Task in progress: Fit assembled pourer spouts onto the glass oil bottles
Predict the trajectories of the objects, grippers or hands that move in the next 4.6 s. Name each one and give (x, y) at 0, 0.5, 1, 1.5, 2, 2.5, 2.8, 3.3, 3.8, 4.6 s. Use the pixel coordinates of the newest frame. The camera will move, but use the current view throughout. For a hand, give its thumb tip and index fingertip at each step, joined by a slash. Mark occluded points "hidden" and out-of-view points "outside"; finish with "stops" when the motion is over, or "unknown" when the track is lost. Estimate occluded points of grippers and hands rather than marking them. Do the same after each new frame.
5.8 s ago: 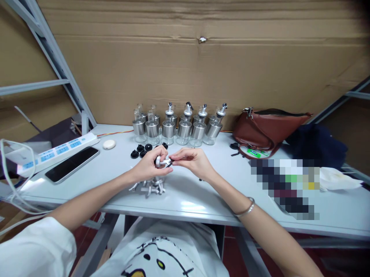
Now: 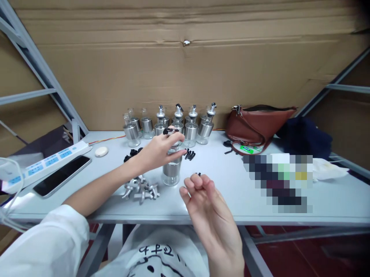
silver pourer spout with black stopper: (173, 138) (173, 138) (175, 139) (177, 138) (177, 138) (177, 138) (177, 138) (176, 140) (176, 141) (139, 108)
glass oil bottle with steel sleeve: (172, 166) (172, 166) (174, 166) (176, 149) (176, 149) (176, 149) (176, 149) (174, 168) (173, 168) (147, 132)
black spout lever: (166, 132) (169, 128) (171, 132) (174, 130) (174, 130) (174, 130) (174, 130) (174, 132) (174, 134) (135, 100)
left hand: (184, 151)/(184, 145) (180, 146)/(183, 146) (183, 149)/(186, 141) (189, 178)/(200, 179) (194, 196)/(201, 202) (192, 194)/(201, 202) (173, 161)/(175, 174) (180, 141)/(184, 142) (180, 142)/(184, 144) (143, 105)/(144, 106)
right hand: (211, 175)/(205, 183) (212, 183)/(208, 194) (211, 196)/(208, 201) (200, 191)/(195, 194) (202, 197)/(194, 199) (190, 196)/(186, 202) (179, 198)/(187, 203) (186, 187)/(189, 195) (201, 179)/(193, 196) (198, 194)/(202, 205)

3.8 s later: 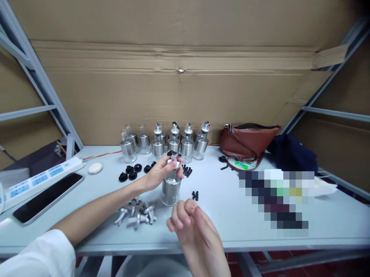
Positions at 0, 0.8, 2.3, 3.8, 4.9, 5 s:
silver pourer spout with black stopper: (173, 160) (138, 126) (140, 131) stops
glass oil bottle with steel sleeve: (171, 188) (144, 149) stops
black spout lever: (171, 153) (135, 120) hidden hidden hidden hidden
silver pourer spout: hidden hidden hidden (164, 210) (178, 232) (177, 230)
left hand: (177, 162)/(181, 162) (142, 124)/(143, 124) (132, 135)/(134, 143) (148, 211)/(154, 203) (175, 255)/(177, 240) (174, 252)/(176, 238)
right hand: (198, 202)/(191, 221) (197, 215)/(201, 229) (179, 209)/(184, 225) (174, 213)/(166, 199) (193, 206)/(193, 200) (194, 206)/(194, 199)

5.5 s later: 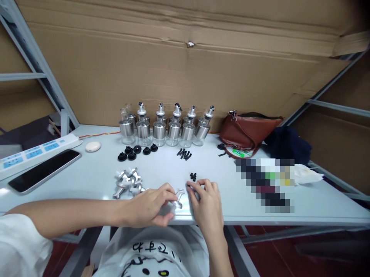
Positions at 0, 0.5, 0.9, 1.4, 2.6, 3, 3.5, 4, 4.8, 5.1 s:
silver pourer spout: (177, 199) (177, 196) (177, 196) (179, 197) (189, 184) (186, 182) (182, 184) (181, 185) (170, 183) (170, 179)
small black nozzle tip: (188, 185) (185, 187) (184, 190) (190, 193) hidden hidden hidden hidden hidden hidden
black ribbed stopper: (147, 151) (147, 151) (147, 151) (147, 151) (172, 178) (174, 181) (172, 182) (172, 184) (169, 176) (168, 173)
left hand: (170, 212)/(178, 202) (170, 209)/(178, 199) (169, 210)/(180, 199) (169, 206)/(181, 195) (168, 180)/(161, 179) (168, 181)/(163, 181) (168, 183)/(163, 183) (169, 190)/(164, 188) (165, 179)/(167, 175) (168, 178)/(167, 165)
right hand: (190, 187)/(187, 182) (184, 189)/(184, 187) (185, 191)/(183, 188) (193, 187)/(180, 188) (197, 182)/(200, 190) (192, 184)/(197, 190) (185, 188)/(192, 195) (181, 184)/(187, 191) (167, 187)/(170, 185) (168, 188)/(170, 184)

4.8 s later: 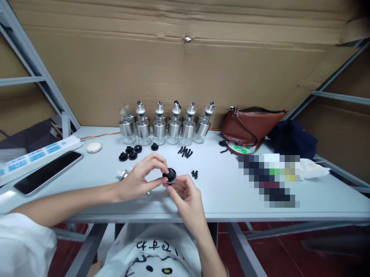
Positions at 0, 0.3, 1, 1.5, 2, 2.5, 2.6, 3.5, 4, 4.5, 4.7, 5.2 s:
silver pourer spout: (171, 182) (171, 178) (171, 179) (169, 177) (168, 179) (167, 183) (166, 184) (172, 173) (170, 179) (166, 181) stops
black ribbed stopper: (169, 175) (169, 172) (170, 180) (168, 182) (168, 183) (166, 188) (167, 189) (170, 181) (171, 190) (165, 191) (165, 195) (159, 189)
left hand: (166, 178)/(167, 174) (169, 177)/(167, 164) (168, 184)/(173, 177) (167, 188)/(170, 177) (164, 189)/(170, 179) (161, 195)/(167, 185) (161, 195)/(167, 185) (165, 187)/(168, 175) (171, 196)/(175, 184) (168, 195)/(167, 185) (169, 200)/(168, 191) (164, 195)/(168, 187)
right hand: (168, 186)/(171, 184) (169, 187)/(171, 183) (173, 184)/(172, 175) (171, 187)/(170, 176) (170, 190)/(169, 177) (169, 196)/(168, 185) (169, 196)/(167, 187) (172, 187)/(174, 176) (174, 194)/(174, 182) (172, 194)/(168, 187) (190, 181)/(186, 175) (202, 173)/(191, 169)

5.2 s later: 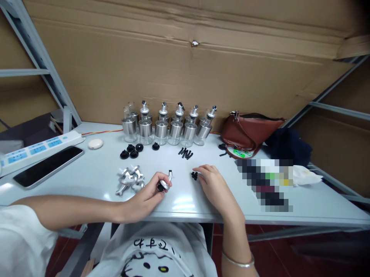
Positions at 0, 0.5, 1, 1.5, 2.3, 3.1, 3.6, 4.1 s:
silver pourer spout: (167, 182) (167, 182) (167, 184) (166, 183) (164, 194) (165, 195) stops
black ribbed stopper: (161, 187) (161, 187) (161, 188) (159, 187) (156, 195) (156, 197) stops
black spout lever: (190, 155) (190, 155) (190, 155) (194, 157) (174, 195) stops
left hand: (165, 193)/(169, 186) (167, 191)/(168, 187) (167, 191)/(168, 187) (166, 190)/(167, 189) (173, 204)/(165, 192) (174, 207)/(164, 193) (172, 205)/(159, 197) (173, 205)/(160, 196)
right hand: (202, 175)/(191, 170) (199, 174)/(192, 173) (198, 156)/(194, 155) (196, 154)/(197, 157) (174, 186)/(176, 188) (172, 200)/(175, 188) (171, 199)/(174, 191) (171, 199)/(174, 191)

